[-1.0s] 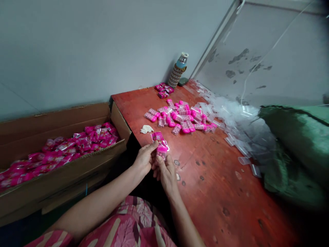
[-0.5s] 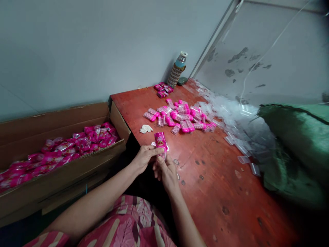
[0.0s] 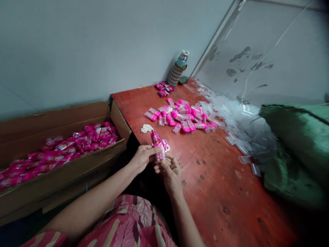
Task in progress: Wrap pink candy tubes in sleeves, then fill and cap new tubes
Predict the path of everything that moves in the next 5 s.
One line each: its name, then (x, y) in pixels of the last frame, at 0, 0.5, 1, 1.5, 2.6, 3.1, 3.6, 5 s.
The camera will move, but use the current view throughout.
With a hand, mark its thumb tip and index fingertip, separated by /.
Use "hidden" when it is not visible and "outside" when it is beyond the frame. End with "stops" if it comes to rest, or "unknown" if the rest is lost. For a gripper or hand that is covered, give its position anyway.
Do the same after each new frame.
pink-capped candy tube: hidden hidden hidden hidden (174, 138) (162, 154) (161, 153) hidden
pink printed sleeve: hidden hidden (162, 147) (165, 145) (152, 139) (155, 140) (159, 139) hidden
left hand: (161, 148)/(160, 152) (161, 149)/(159, 154) (145, 139)/(146, 133) (163, 152)/(166, 148) (151, 138)/(151, 141) (156, 139)/(155, 141) (162, 144)/(161, 147) (160, 146)/(163, 142)
right hand: (162, 160)/(164, 155) (160, 157)/(163, 155) (174, 155)/(174, 154) (170, 150)/(172, 147) (171, 138)/(171, 140) (160, 155)/(162, 157) (158, 156)/(161, 156) (169, 154)/(169, 157)

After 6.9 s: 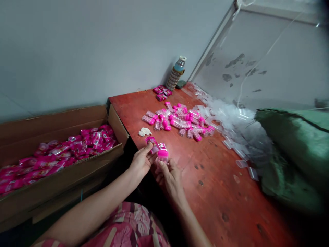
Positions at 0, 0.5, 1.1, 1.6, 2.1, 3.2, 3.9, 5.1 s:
pink-capped candy tube: (162, 158) (160, 160) (156, 159) (143, 148) hidden hidden hidden hidden
pink printed sleeve: (153, 144) (157, 145) (155, 144) (139, 143) hidden hidden hidden hidden
pink-capped candy tube: (196, 136) (196, 136) (196, 136) (196, 136) (196, 136) (196, 136) (196, 136) (198, 142)
pink printed sleeve: hidden hidden hidden hidden (159, 152) (159, 152) (165, 150) (157, 144)
left hand: (152, 144)/(151, 145) (159, 149)/(158, 154) (159, 153)/(158, 158) (142, 150)/(148, 152) (153, 151)/(157, 142) (161, 154)/(159, 151) (162, 154)/(166, 149) (158, 147)/(160, 148)
right hand: (162, 162)/(161, 165) (158, 162)/(157, 165) (159, 165)/(160, 160) (160, 161)/(161, 160) (166, 155)/(163, 152) (170, 156)/(171, 153) (169, 150)/(172, 145) (203, 142)/(205, 143)

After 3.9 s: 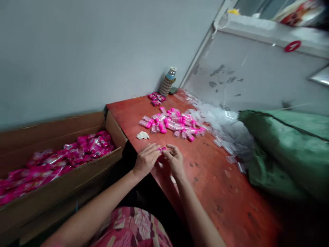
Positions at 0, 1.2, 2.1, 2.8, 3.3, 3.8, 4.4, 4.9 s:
pink-capped candy tube: (190, 137) (191, 142) (162, 154) (162, 151) (160, 152) hidden hidden hidden
pink printed sleeve: (161, 150) (154, 146) (153, 145) (160, 144) (159, 148) hidden hidden hidden
left hand: (159, 154)/(163, 150) (156, 149)/(157, 149) (155, 145)/(154, 146) (162, 151)/(161, 157) (162, 155)/(164, 159) (152, 150)/(151, 142) (156, 153)/(160, 150) (162, 152)/(163, 154)
right hand: (165, 150)/(168, 146) (196, 142)/(198, 143) (160, 159)/(161, 162) (161, 158)/(159, 163) (162, 159)/(163, 155) (168, 156)/(167, 159) (164, 151)/(166, 147) (165, 146)/(166, 143)

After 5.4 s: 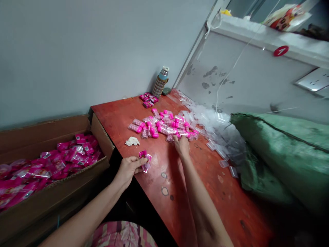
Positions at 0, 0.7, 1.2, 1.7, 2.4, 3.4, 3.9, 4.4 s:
pink-capped candy tube: (176, 138) (169, 159) (153, 170) (152, 168) (151, 166) (92, 148) hidden hidden
pink printed sleeve: (145, 159) (145, 153) (145, 155) (148, 153) (147, 154) (91, 148) hidden hidden
left hand: (147, 158)/(145, 162) (144, 152)/(144, 153) (147, 155)/(147, 157) (152, 159)/(151, 162) (152, 160)/(150, 167) (107, 151)/(120, 146) (145, 161)/(147, 158) (145, 162)/(148, 159)
right hand: (174, 136)/(177, 137) (169, 162)/(168, 165) (151, 173)/(151, 172) (149, 173)/(151, 171) (153, 173)/(153, 167) (154, 168)/(155, 171) (155, 166)/(155, 169) (153, 166)/(153, 169)

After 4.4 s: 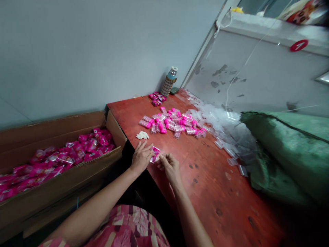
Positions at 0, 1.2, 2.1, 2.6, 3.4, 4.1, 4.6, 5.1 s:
pink-capped candy tube: hidden hidden (163, 128) (161, 150) (158, 150) (155, 151) hidden hidden
pink printed sleeve: (155, 154) (152, 146) (143, 143) (150, 140) (155, 141) (153, 146) hidden hidden
left hand: (154, 153)/(156, 152) (151, 146)/(153, 146) (142, 141)/(141, 143) (149, 139)/(149, 140) (159, 147)/(158, 151) (154, 151)/(155, 155) (152, 154)/(154, 149) (153, 154)/(155, 148)
right hand: (161, 156)/(161, 159) (154, 144)/(156, 139) (166, 128)/(166, 129) (161, 153)/(159, 157) unknown

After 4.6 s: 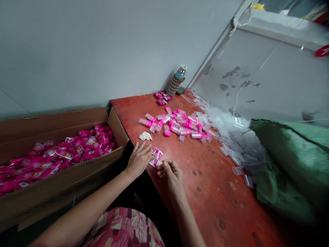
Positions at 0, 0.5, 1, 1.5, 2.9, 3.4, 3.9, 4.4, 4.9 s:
pink-capped candy tube: (167, 130) (167, 130) (167, 130) (167, 130) (168, 161) (161, 162) stops
pink printed sleeve: (156, 156) (156, 156) (156, 158) (160, 158) (151, 151) (157, 149) (161, 148) (163, 150) (162, 154)
left hand: (155, 157)/(157, 152) (156, 157)/(159, 151) (156, 153)/(159, 153) (160, 154)/(162, 151) (150, 146)/(150, 146) (158, 149)/(159, 153) (164, 155)/(162, 160) (167, 159)/(163, 168) (165, 163)/(163, 168)
right hand: (165, 162)/(163, 164) (166, 162)/(164, 164) (166, 160)/(164, 162) (165, 153)/(167, 148) (166, 160)/(165, 162) (160, 165)/(157, 168) (160, 165)/(159, 167) (162, 164)/(159, 170) (161, 166)/(166, 165)

